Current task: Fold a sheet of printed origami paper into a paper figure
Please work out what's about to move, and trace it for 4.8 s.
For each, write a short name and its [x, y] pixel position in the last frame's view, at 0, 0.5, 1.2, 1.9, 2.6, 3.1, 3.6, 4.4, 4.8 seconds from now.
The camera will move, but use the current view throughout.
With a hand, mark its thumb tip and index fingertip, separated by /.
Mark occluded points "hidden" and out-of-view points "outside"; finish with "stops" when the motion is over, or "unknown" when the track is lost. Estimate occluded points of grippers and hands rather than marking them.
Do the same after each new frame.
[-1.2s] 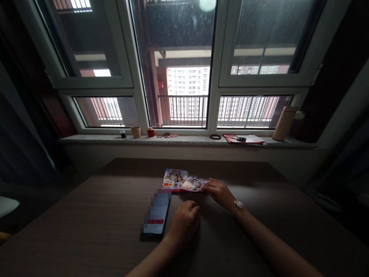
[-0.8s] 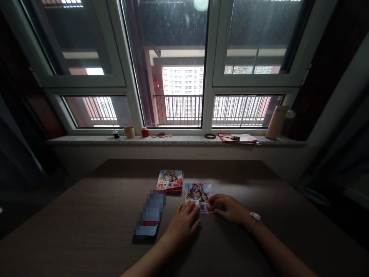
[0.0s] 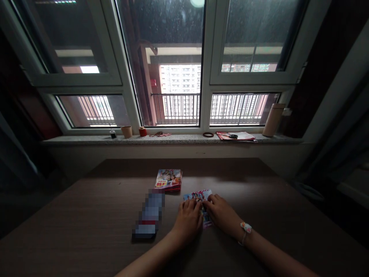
left hand: [201, 215]/[202, 203] [202, 215]/[200, 200] [198, 214]/[201, 204] [199, 215]/[199, 200] [198, 219]/[202, 207] [195, 231]/[199, 213] [195, 227]/[198, 212] [195, 217]/[196, 212] [191, 209]/[192, 210]
right hand: [208, 208]/[202, 206] [204, 214]/[198, 200] [209, 207]/[206, 198] [207, 215]/[207, 196] [208, 220]/[201, 207] [211, 231]/[205, 209] [212, 232]/[205, 209] [213, 212]/[210, 213] [213, 207]/[212, 210]

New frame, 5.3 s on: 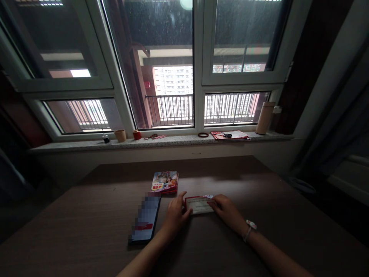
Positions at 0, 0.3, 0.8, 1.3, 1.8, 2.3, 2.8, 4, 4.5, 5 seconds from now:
left hand: [189, 209]/[188, 192] [189, 210]/[192, 207] [188, 209]/[191, 206] [187, 210]/[191, 203] [188, 209]/[194, 201] stops
right hand: [209, 202]/[209, 204] [210, 202]/[208, 202] [210, 211]/[207, 206] stops

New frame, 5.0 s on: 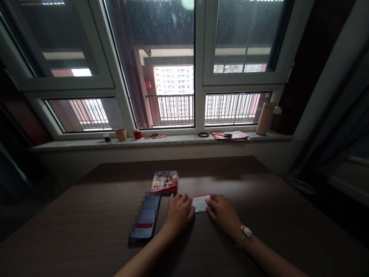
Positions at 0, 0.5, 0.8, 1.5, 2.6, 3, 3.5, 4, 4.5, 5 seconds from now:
left hand: [194, 207]/[194, 200] [198, 210]/[194, 201] [199, 211]/[193, 201] [199, 211]/[193, 200] [199, 211]/[193, 200] [199, 212]/[192, 200] [191, 212]/[190, 198] [187, 215]/[187, 198] [187, 215]/[194, 199] [199, 221]/[204, 212]

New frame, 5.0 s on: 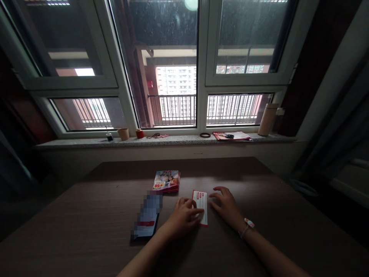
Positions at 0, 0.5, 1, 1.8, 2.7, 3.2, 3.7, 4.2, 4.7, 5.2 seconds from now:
left hand: [200, 220]/[206, 211] [201, 224]/[201, 203] unknown
right hand: [211, 202]/[209, 198] [209, 209]/[208, 210] [208, 207]/[206, 208] [203, 193]/[202, 194] [203, 194]/[202, 195] [206, 206]/[206, 206] [208, 211]/[207, 211] [207, 211]/[206, 211] [210, 224]/[209, 223] [211, 218]/[210, 218]

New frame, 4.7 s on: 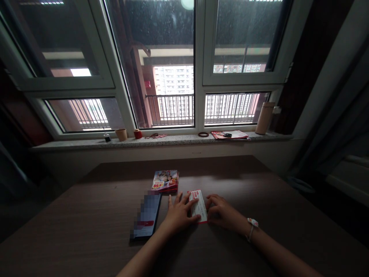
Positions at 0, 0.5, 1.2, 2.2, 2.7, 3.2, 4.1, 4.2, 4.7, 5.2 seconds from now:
right hand: [209, 223]/[208, 222] [209, 216]/[209, 216] [208, 211]/[206, 212] [200, 190]/[200, 192] [201, 185]/[200, 187] [200, 189]/[200, 191] [204, 202]/[203, 203] [204, 204]/[203, 205] [208, 215]/[206, 217] [211, 224]/[209, 225]

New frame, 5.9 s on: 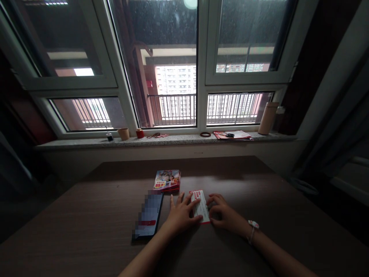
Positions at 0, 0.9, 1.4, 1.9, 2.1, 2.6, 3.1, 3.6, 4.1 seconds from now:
right hand: [211, 220]/[210, 221] [208, 210]/[207, 211] [205, 202]/[204, 204] [201, 192]/[201, 193] [201, 189]/[200, 190] [202, 189]/[202, 190] [202, 190]/[201, 192] [204, 201]/[204, 202] [209, 212]/[207, 213]

